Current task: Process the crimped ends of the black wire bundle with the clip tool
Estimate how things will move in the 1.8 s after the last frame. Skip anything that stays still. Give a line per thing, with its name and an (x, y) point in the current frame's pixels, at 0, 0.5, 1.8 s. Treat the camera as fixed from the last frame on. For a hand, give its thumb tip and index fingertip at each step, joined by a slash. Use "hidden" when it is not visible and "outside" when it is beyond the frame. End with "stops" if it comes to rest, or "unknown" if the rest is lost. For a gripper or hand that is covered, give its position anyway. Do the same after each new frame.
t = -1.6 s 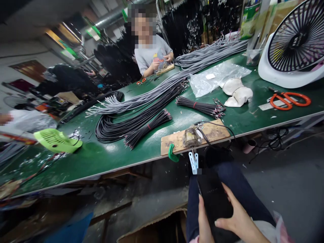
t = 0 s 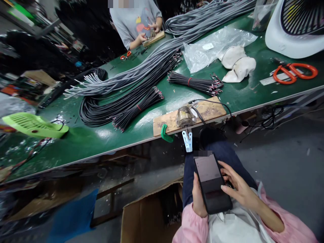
right hand: (223, 184)/(220, 163) (217, 179)/(214, 161) (222, 171)/(222, 158)

